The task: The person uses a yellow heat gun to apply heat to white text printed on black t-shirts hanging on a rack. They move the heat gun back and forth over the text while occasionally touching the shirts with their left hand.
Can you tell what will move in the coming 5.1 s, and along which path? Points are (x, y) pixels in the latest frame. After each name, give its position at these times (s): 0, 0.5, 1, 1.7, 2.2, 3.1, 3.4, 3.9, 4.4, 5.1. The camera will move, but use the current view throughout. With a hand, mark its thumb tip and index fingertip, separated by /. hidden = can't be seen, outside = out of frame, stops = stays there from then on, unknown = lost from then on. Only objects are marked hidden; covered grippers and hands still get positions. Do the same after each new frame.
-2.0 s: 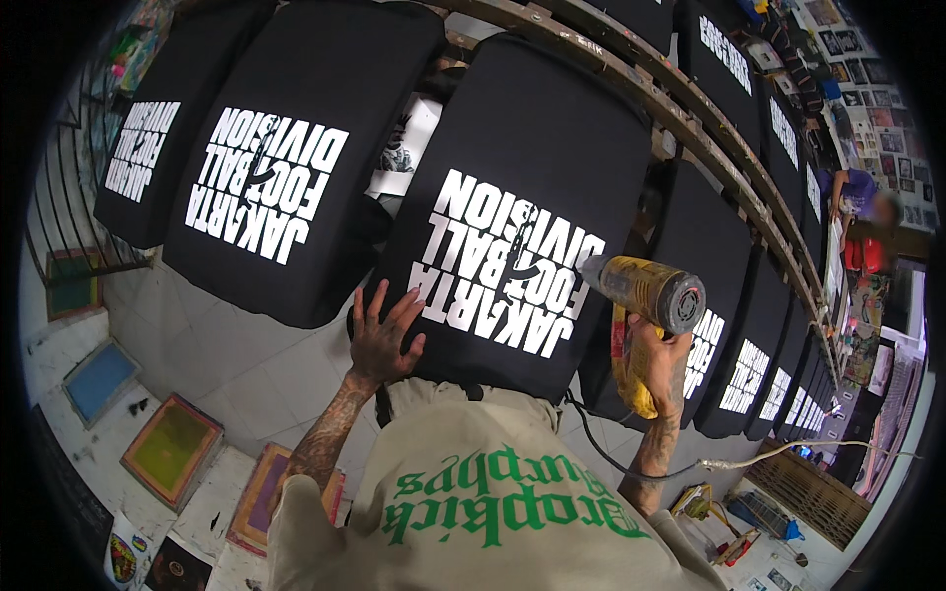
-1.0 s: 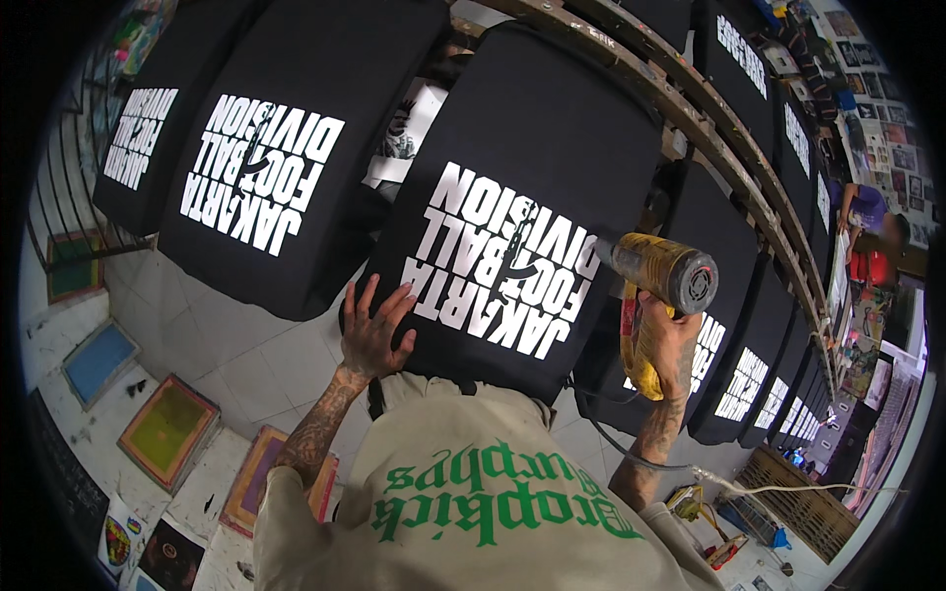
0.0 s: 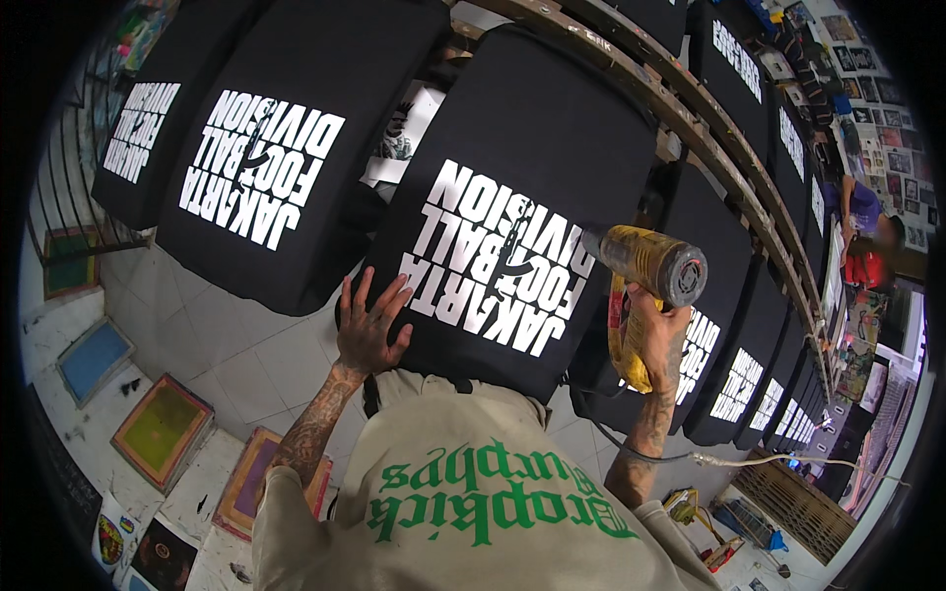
yellow heat gun: (646, 260) (652, 285) (639, 297) (629, 279) (640, 254) (617, 243) (612, 254) (608, 255) (618, 262) (619, 251)
right hand: (632, 287)/(643, 271) (644, 314)/(650, 300) (624, 329)/(631, 314) (614, 314)/(622, 295) (629, 286)/(636, 266) (608, 276)/(614, 260) (602, 291)/(613, 265) (606, 296)/(611, 270) (621, 298)/(620, 285) (623, 292)/(620, 273)

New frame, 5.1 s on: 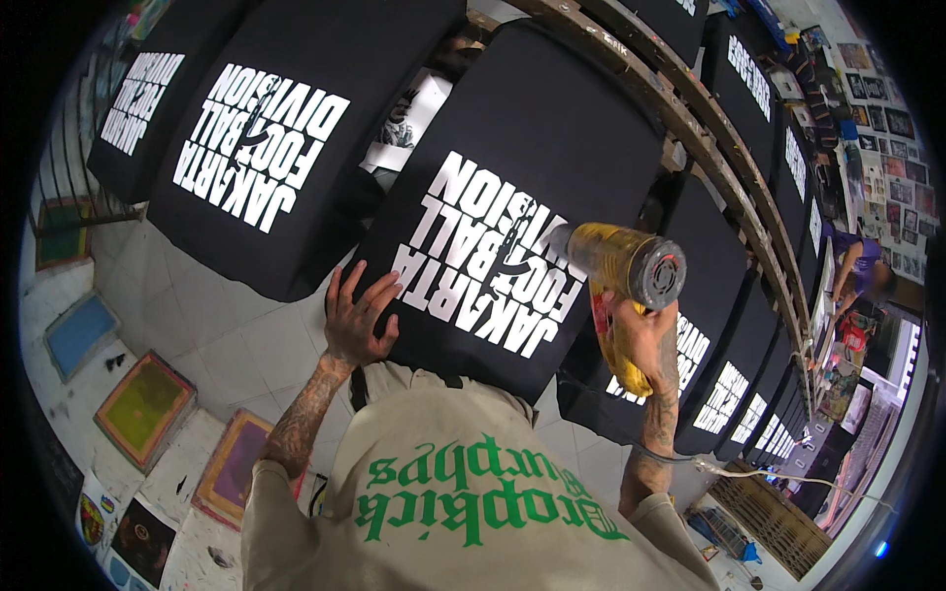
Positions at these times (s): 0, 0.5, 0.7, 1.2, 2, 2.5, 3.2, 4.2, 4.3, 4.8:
yellow heat gun: (619, 259) (607, 246) (603, 243) (586, 261) (591, 234) (582, 239) (575, 227) (603, 219) (590, 226) (577, 209)
right hand: (620, 300)/(618, 280) (601, 284)/(606, 265) (589, 287)/(601, 254) (587, 296)/(600, 248) (583, 284)/(601, 220) (583, 288)/(593, 233) (569, 282)/(587, 216) (597, 261)/(601, 241) (593, 267)/(594, 247) (576, 253)/(577, 232)

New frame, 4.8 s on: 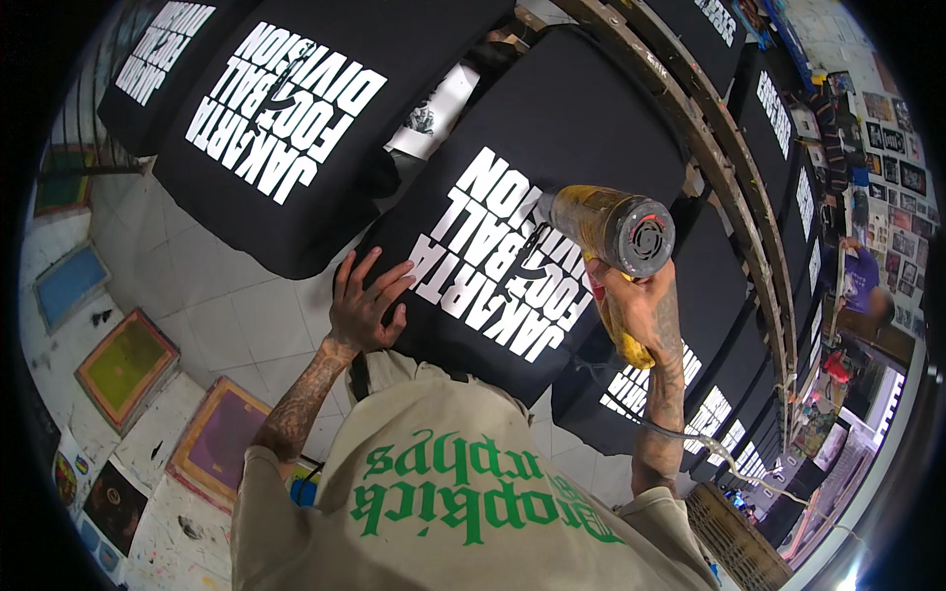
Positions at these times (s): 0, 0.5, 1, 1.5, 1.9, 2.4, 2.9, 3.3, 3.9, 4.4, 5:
yellow heat gun: (606, 225) (601, 222) (584, 244) (596, 225) (581, 221) (579, 227) (586, 199) (587, 188) (559, 215) (553, 235) (548, 202)
right hand: (600, 268)/(603, 247) (588, 268)/(599, 236) (577, 289)/(598, 224) (576, 280)/(604, 215) (565, 274)/(592, 203) (570, 272)/(592, 209) (578, 251)/(589, 214) (571, 243)/(584, 206) (547, 267)/(570, 186) (544, 290)/(566, 204) (546, 252)/(566, 177)

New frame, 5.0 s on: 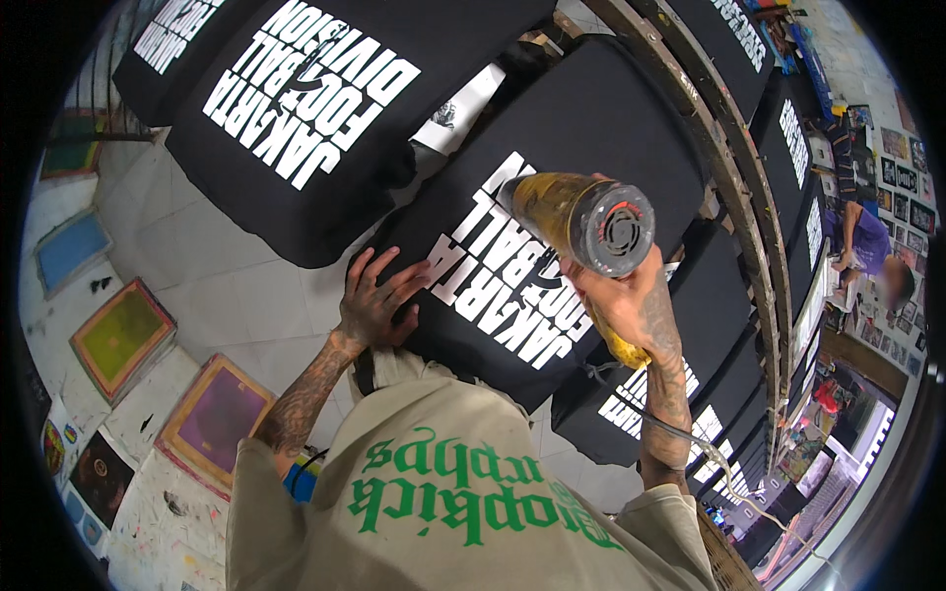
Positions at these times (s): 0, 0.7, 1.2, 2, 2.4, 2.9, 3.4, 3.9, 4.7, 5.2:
yellow heat gun: (576, 217) (597, 195) (600, 195) (572, 184) (575, 192) (553, 215) (622, 221) (661, 340) (630, 461) (578, 553)
beige power cord: (766, 516) (766, 516) (766, 516) (766, 516) (766, 516) (766, 516) (766, 516) (766, 516) outside outside
left hand: (412, 304)/(426, 276) (412, 304)/(426, 277) (411, 304)/(424, 279) (413, 303)/(422, 281) (412, 302)/(422, 281) (410, 302)/(423, 276) (424, 310)/(429, 285) (580, 531)/(633, 532) (559, 560)/(543, 549) (551, 589)/(550, 590)
right hand: (570, 268)/(596, 193) (582, 248)/(604, 195) (584, 243)/(600, 200) (562, 230)/(572, 211) (556, 250)/(576, 186) (553, 262)/(568, 202) (603, 269)/(612, 233) (628, 365)/(641, 339) (609, 485)/(615, 458) (562, 559)/(566, 548)

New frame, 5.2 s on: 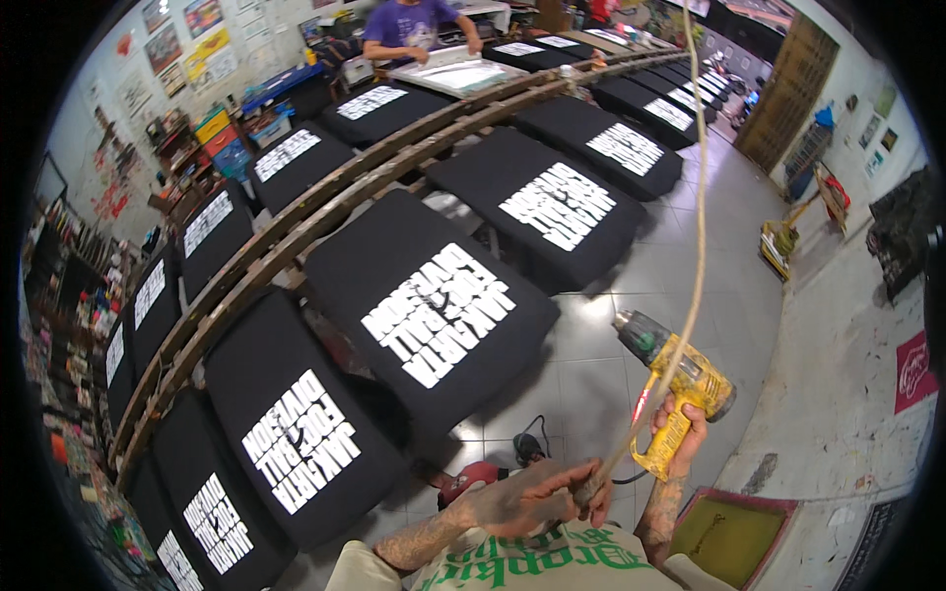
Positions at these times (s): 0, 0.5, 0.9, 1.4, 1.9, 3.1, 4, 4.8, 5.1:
yellow heat gun: (684, 375) (697, 340) (542, 190) (471, 191) (478, 249) (484, 225) (550, 269) (542, 274) (542, 272)
beige power cord: (690, 325) (806, 242) (716, 172) (618, 142) (576, 198) (585, 274) (500, 245) (582, 296) (604, 309)
left hand: (574, 516)/(597, 508) (695, 451)/(711, 449) (638, 372)/(641, 379) (590, 326)/(583, 321) (682, 211)/(648, 186) (457, 448)/(479, 466) (469, 425)/(473, 440) (507, 548)/(496, 558) (516, 534)/(502, 546)
right hand: (686, 405)/(672, 395) (703, 370)/(689, 362) (570, 219)/(552, 218) (504, 200)/(489, 204) (505, 246)/(475, 250) (510, 229)/(496, 230) (567, 290)/(565, 275) (553, 293)/(554, 286) (553, 294)/(552, 282)

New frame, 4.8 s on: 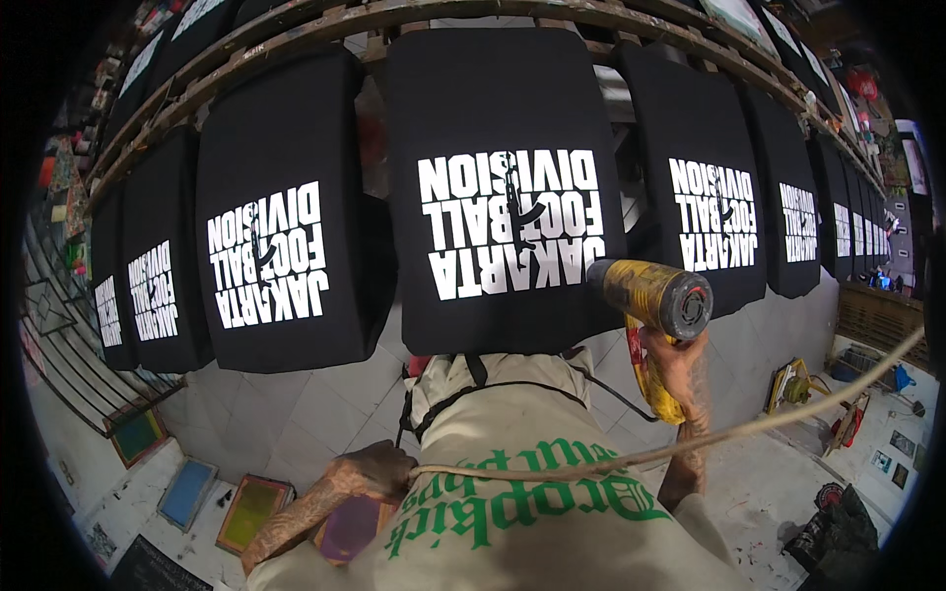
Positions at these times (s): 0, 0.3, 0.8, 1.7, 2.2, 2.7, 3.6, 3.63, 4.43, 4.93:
yellow heat gun: (653, 295) (655, 295) (660, 296) (660, 259) (674, 247) (642, 249) (636, 225) (636, 224) (647, 224) (653, 222)
beige power cord: (673, 449) (670, 473) (690, 435) outside (719, 442) (741, 325) (729, 299) stops
left hand: (404, 491)/(388, 489) (419, 479)/(400, 477) (434, 465)/(413, 466) (306, 390)/(304, 391) (540, 362)/(533, 369) (577, 314)/(575, 321) (477, 313)/(439, 319) (476, 314)/(439, 320) (533, 342)/(505, 347) (567, 355)/(550, 355)
right hand: (644, 328)/(650, 317) (643, 330)/(652, 312) (652, 333)/(660, 309) (666, 296)/(663, 289) (688, 282)/(680, 267) (670, 263)/(656, 253) (663, 251)/(645, 233) (662, 248)/(645, 229) (670, 245)/(651, 222) (676, 246)/(659, 226)

